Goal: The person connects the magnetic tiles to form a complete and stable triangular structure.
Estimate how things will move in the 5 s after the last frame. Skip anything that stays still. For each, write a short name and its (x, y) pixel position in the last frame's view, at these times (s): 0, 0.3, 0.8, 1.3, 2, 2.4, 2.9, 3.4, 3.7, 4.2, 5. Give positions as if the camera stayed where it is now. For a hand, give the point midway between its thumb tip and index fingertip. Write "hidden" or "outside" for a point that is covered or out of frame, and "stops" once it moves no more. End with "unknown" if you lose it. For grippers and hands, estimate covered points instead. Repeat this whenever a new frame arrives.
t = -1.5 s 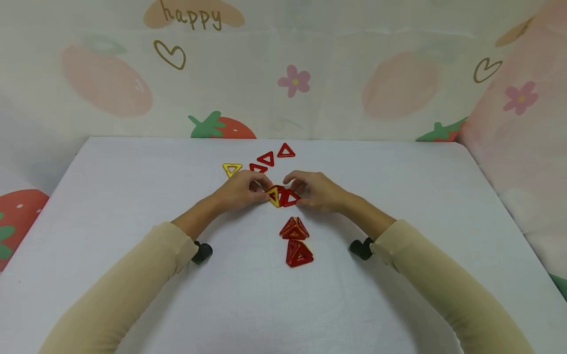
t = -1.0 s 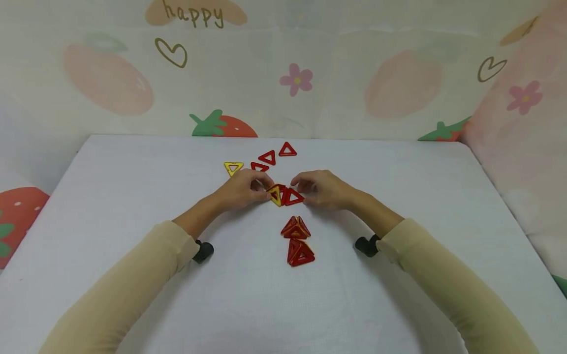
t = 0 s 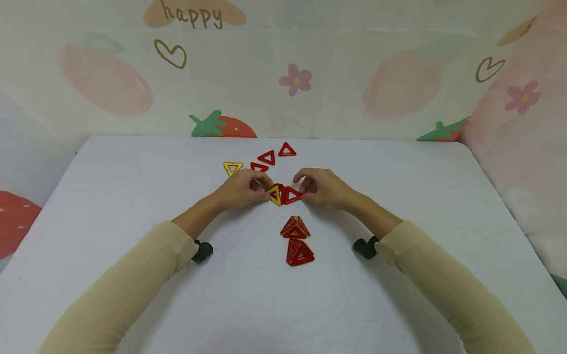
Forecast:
yellow and red magnetic tile pyramid: (281, 195) (281, 195) (280, 195) (279, 194) (278, 195) (278, 195) (281, 196) (287, 197) (291, 199) (294, 205) (297, 210)
left hand: (270, 191) (270, 192) (270, 192) (270, 192) (270, 192) (270, 192) (273, 193) (278, 194) (282, 197) (286, 202) (287, 209)
right hand: (293, 190) (293, 189) (292, 187) (286, 185) (280, 188) (279, 188) (282, 188) (288, 189) (291, 190) (294, 195) (296, 201)

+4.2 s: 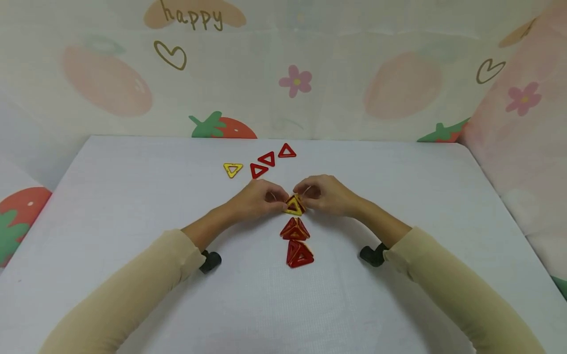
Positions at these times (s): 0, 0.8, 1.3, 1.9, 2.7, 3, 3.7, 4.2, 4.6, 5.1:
yellow triangular magnetic tile: (233, 169) (233, 169) (233, 169) (233, 169) (233, 169) (233, 169) (233, 170) (234, 173) (236, 179) (243, 185)
red triangular magnetic tile: (287, 151) (287, 151) (287, 151) (287, 151) (287, 151) (287, 151) (286, 152) (287, 157) (287, 164) (287, 169)
left hand: (285, 203) (287, 210) (287, 211) (274, 194) (241, 166) (236, 164) (235, 166) (235, 171) (237, 176) (243, 181)
right hand: (294, 196) (296, 202) (296, 204) (297, 182) (290, 161) (286, 161) (287, 159) (287, 163) (288, 167) (288, 172)

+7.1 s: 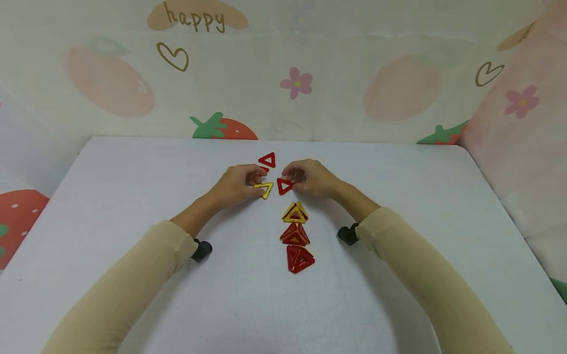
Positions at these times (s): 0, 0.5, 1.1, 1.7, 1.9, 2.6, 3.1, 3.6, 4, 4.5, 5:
yellow triangular magnetic tile: (264, 189) (268, 188) (271, 188) (272, 188) (272, 188) (276, 190) stops

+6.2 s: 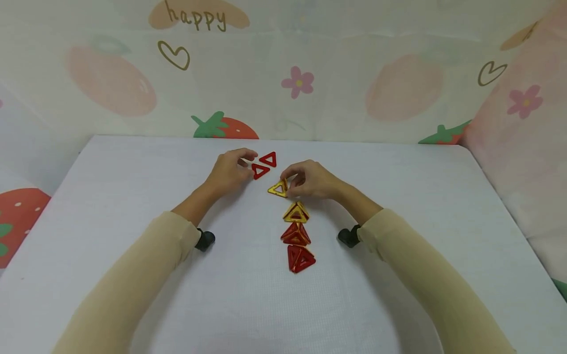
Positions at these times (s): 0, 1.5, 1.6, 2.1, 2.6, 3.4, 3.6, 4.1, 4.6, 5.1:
red triangular magnetic tile: (260, 171) (272, 178) (272, 179) (273, 179) (273, 178) (274, 178) (275, 178) (277, 180) stops
left hand: (254, 165) (266, 173) (267, 174) (269, 175) (269, 173) (270, 172) (270, 173) (275, 178) stops

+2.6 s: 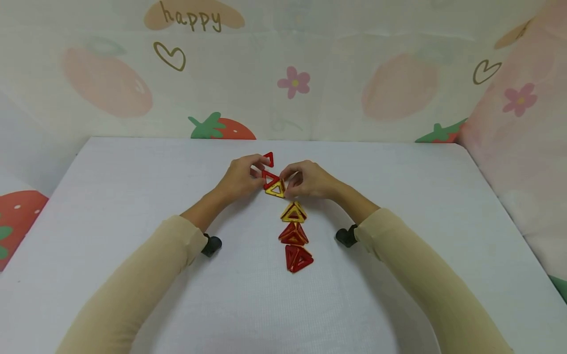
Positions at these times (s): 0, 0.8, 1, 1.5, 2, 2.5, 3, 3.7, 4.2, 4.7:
red triangular magnetic tile: (270, 178) (271, 178) (271, 178) (274, 180) (275, 182) (275, 183) (275, 183) (276, 183) (279, 182) (284, 181)
left hand: (266, 173) (267, 172) (267, 173) (272, 178) (274, 181) (273, 182) (272, 183) (272, 183) (274, 185) (268, 172)

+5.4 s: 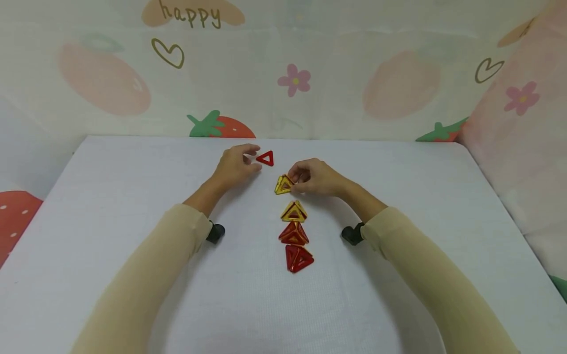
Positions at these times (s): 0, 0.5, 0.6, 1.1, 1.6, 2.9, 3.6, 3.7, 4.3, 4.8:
red triangular magnetic tile: (267, 158) (267, 158) (267, 158) (267, 159) (266, 162) (270, 182) stops
left hand: (259, 159) (263, 158) (264, 157) (270, 157) (269, 161) (271, 179) (268, 180) (268, 180) (269, 180) (272, 175)

